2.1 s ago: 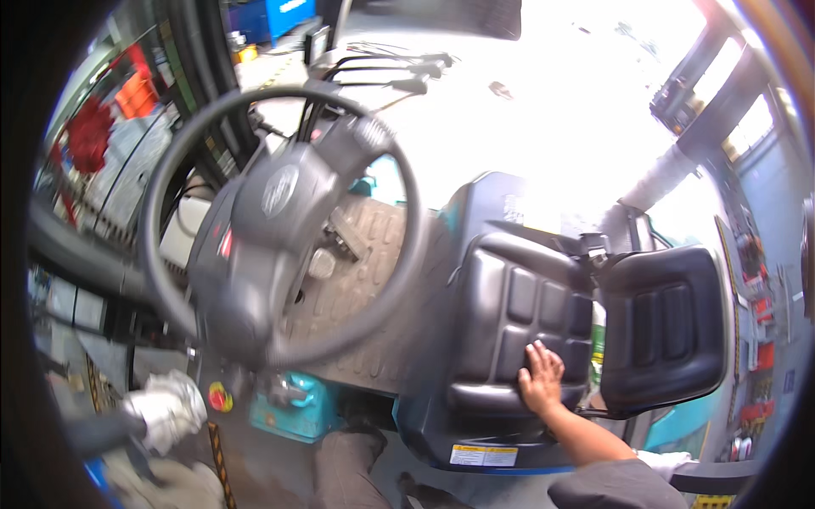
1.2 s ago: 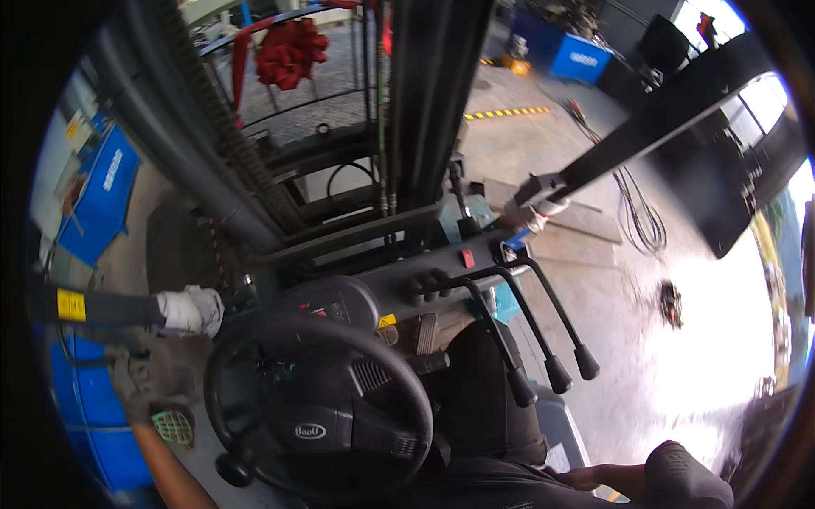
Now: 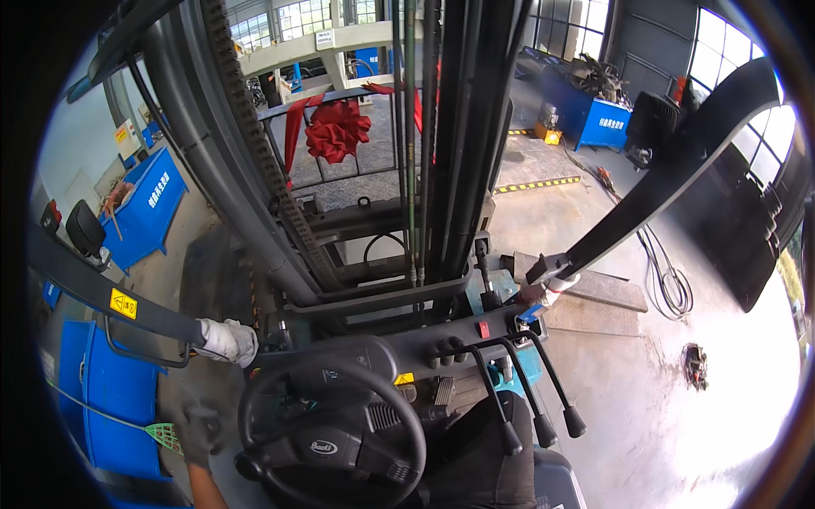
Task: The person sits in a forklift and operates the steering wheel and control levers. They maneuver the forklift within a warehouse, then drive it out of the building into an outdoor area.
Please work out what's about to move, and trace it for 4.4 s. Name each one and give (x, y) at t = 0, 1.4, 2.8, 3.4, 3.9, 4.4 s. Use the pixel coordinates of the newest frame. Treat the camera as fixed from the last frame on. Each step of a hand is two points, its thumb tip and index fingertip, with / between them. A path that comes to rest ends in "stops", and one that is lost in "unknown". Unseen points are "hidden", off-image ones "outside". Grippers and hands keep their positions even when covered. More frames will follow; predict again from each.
grey work gloves: (199, 430) (328, 487) (267, 380) (388, 471) (393, 461) (402, 473)
left hand: (194, 407)/(188, 395) (321, 463)/(326, 466) (264, 363)/(268, 357) (398, 469)/(397, 453) (348, 441)/(360, 437) (395, 447)/(413, 441)
right hand: (514, 456)/(513, 447) (488, 502)/(495, 498) (416, 466)/(412, 455) (414, 459)/(409, 460) (413, 458)/(409, 454) (414, 442)/(423, 442)

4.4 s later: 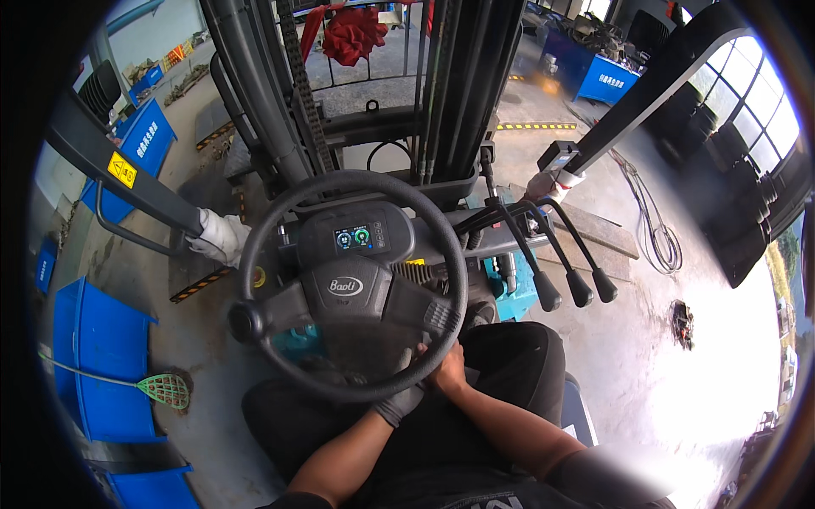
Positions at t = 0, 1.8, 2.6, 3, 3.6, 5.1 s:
grey work gloves: (410, 382) (431, 379) (494, 383) (558, 432) hidden hidden
black control lever: (546, 289) (546, 289) (546, 289) (546, 289) (546, 289) (534, 274)
left hand: (402, 351)/(422, 343) (420, 393)/(431, 374) (480, 384)/(482, 371) (437, 399)/(445, 388) (280, 293)/(287, 289) (266, 292)/(252, 265)
right hand: (424, 344)/(431, 346) (455, 326)/(456, 334) (519, 386)/(514, 355) (562, 450)/(565, 439) (551, 410)/(551, 406) (501, 279)/(514, 262)

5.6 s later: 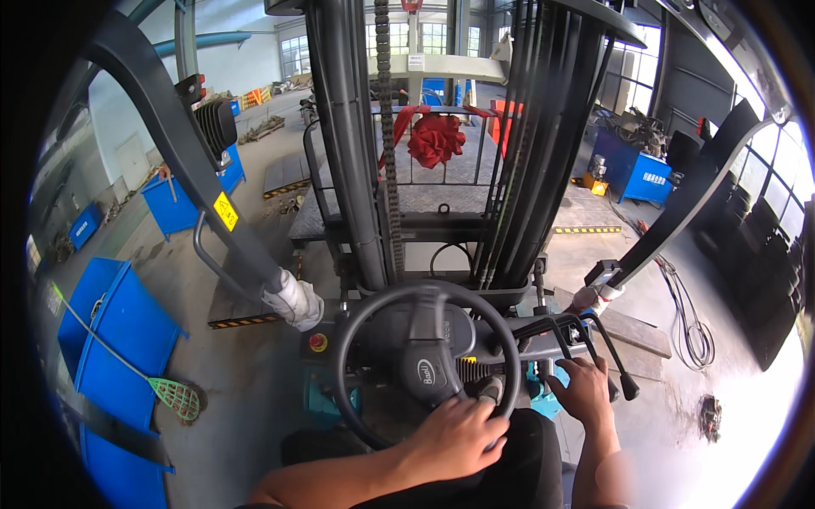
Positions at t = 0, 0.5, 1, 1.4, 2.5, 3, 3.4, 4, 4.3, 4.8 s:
black steering wheel: (427, 369) (435, 369) (436, 372) (435, 371) (442, 371) (439, 373) (437, 371) (444, 369) stops
black control lever: (577, 377) (581, 372) (577, 368) (574, 365) (595, 348) (592, 351) (588, 355) (593, 368) (594, 364) (587, 373)
left hand: (504, 431)/(495, 421) (537, 333)/(519, 326) (371, 385)/(361, 378) (376, 395)/(365, 388) (403, 403)/(387, 393) (396, 406)/(379, 395) (392, 404)/(374, 394) (325, 315)/(328, 288) (426, 424)/(419, 416) (438, 283)/(423, 290)
right hand: (548, 379)/(559, 365) (556, 380)/(564, 363) (560, 369)/(569, 352) (569, 360)/(571, 354) (589, 333)/(588, 332) (584, 335)/(584, 333) (582, 341)/(581, 338) (581, 363)/(584, 351) (581, 364)/(585, 349) (581, 372)/(579, 355)

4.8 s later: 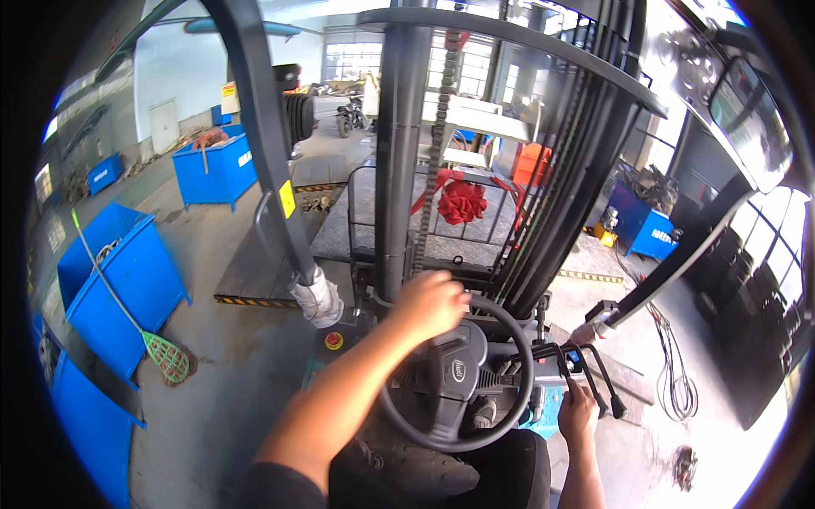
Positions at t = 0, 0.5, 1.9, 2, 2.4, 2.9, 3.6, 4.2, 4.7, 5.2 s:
black control lever: (574, 398) (575, 399) (564, 397) (560, 398) (554, 396) (568, 400) stops
left hand: (464, 297)/(450, 301) (552, 365)/(539, 364) (336, 348)/(346, 340) (332, 362)/(335, 357) (397, 349)/(388, 317) (533, 424)/(533, 404) (529, 357)/(526, 335) (482, 456)/(485, 432) (490, 454)/(491, 428) (502, 445)/(498, 421)
right hand: (569, 395)/(570, 380) (570, 394)/(566, 383) (556, 393)/(554, 389) (550, 392)/(550, 387) (543, 392)/(547, 384) (560, 391)/(561, 385) stops

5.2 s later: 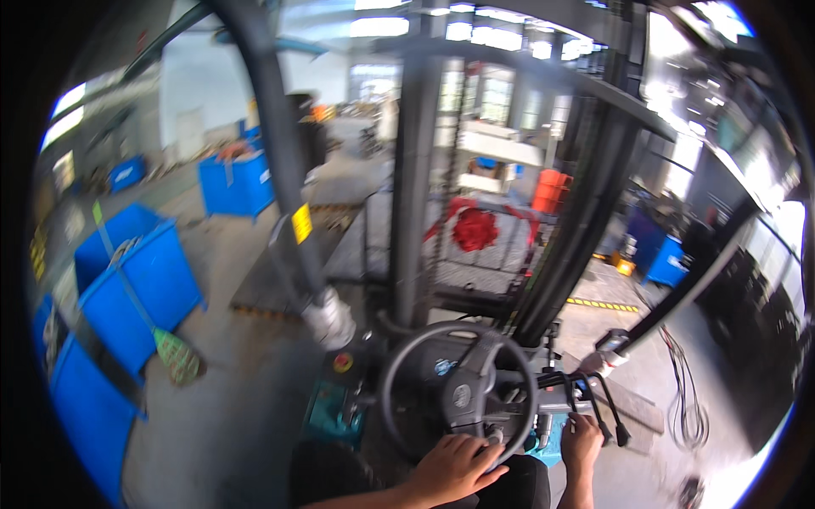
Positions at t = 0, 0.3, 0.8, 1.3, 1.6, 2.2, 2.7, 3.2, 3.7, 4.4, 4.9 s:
black steering wheel: (458, 396) (484, 392) (516, 387) (465, 409) (453, 408) (432, 404) (427, 405) (371, 377) (460, 410) (438, 401) (437, 399)
black control lever: (578, 430) (593, 425) (589, 431) (585, 437) (576, 443) (561, 440) (564, 440) (553, 436) (547, 430) (552, 439) (560, 437)
left hand: (503, 471)/(500, 447) (519, 466)/(513, 439) (521, 469)/(515, 454) (436, 461)/(430, 442) (422, 376)/(401, 329) (393, 430)/(382, 417) (517, 402)/(519, 385) (315, 350)/(316, 349) (459, 385)/(461, 343) (413, 437)/(393, 444) (392, 405)/(384, 411)
right hand: (570, 423)/(572, 416) (588, 416)/(587, 411) (597, 409)/(602, 402) (578, 430)/(576, 426) (567, 432)/(568, 428) (548, 433)/(552, 428) (554, 432)/(556, 424) (546, 432)/(548, 430) (540, 428)/(542, 422) (542, 432)/(544, 434) (549, 430)/(551, 430)

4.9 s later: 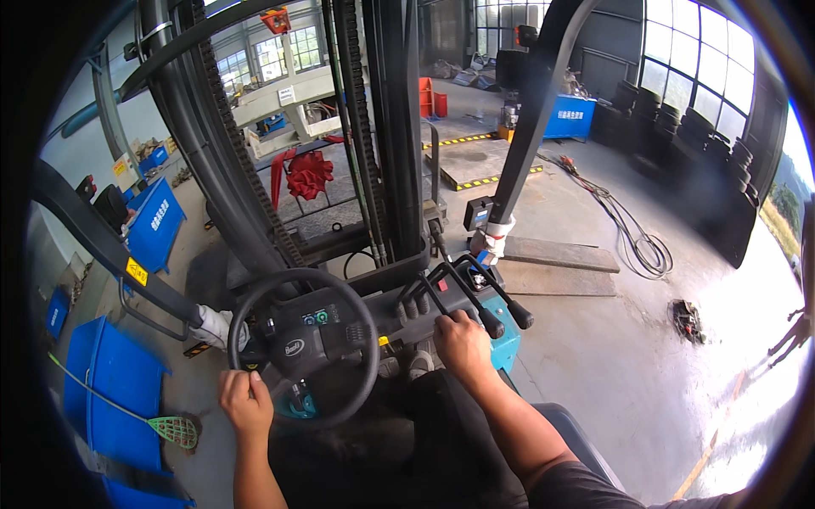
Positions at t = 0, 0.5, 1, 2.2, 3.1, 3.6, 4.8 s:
black steering wheel: (303, 349) (300, 347) (288, 349) (287, 336) (280, 336) (289, 340) (296, 335)
black control lever: (456, 331) (450, 331) (440, 340) (430, 346) (428, 344) (430, 348) (439, 333)
left hand: (253, 373)/(252, 381) (250, 371)/(248, 382) (242, 369)/(241, 377) (277, 261)/(271, 264) (241, 294)/(236, 299) (357, 298)/(347, 297) (380, 335)/(367, 333)
right hand: (439, 329)/(443, 327) (434, 328)/(437, 329) (422, 333)/(427, 336) (414, 337)/(417, 334) (412, 337)/(416, 334) (415, 338)/(418, 336) (422, 329)/(428, 329)

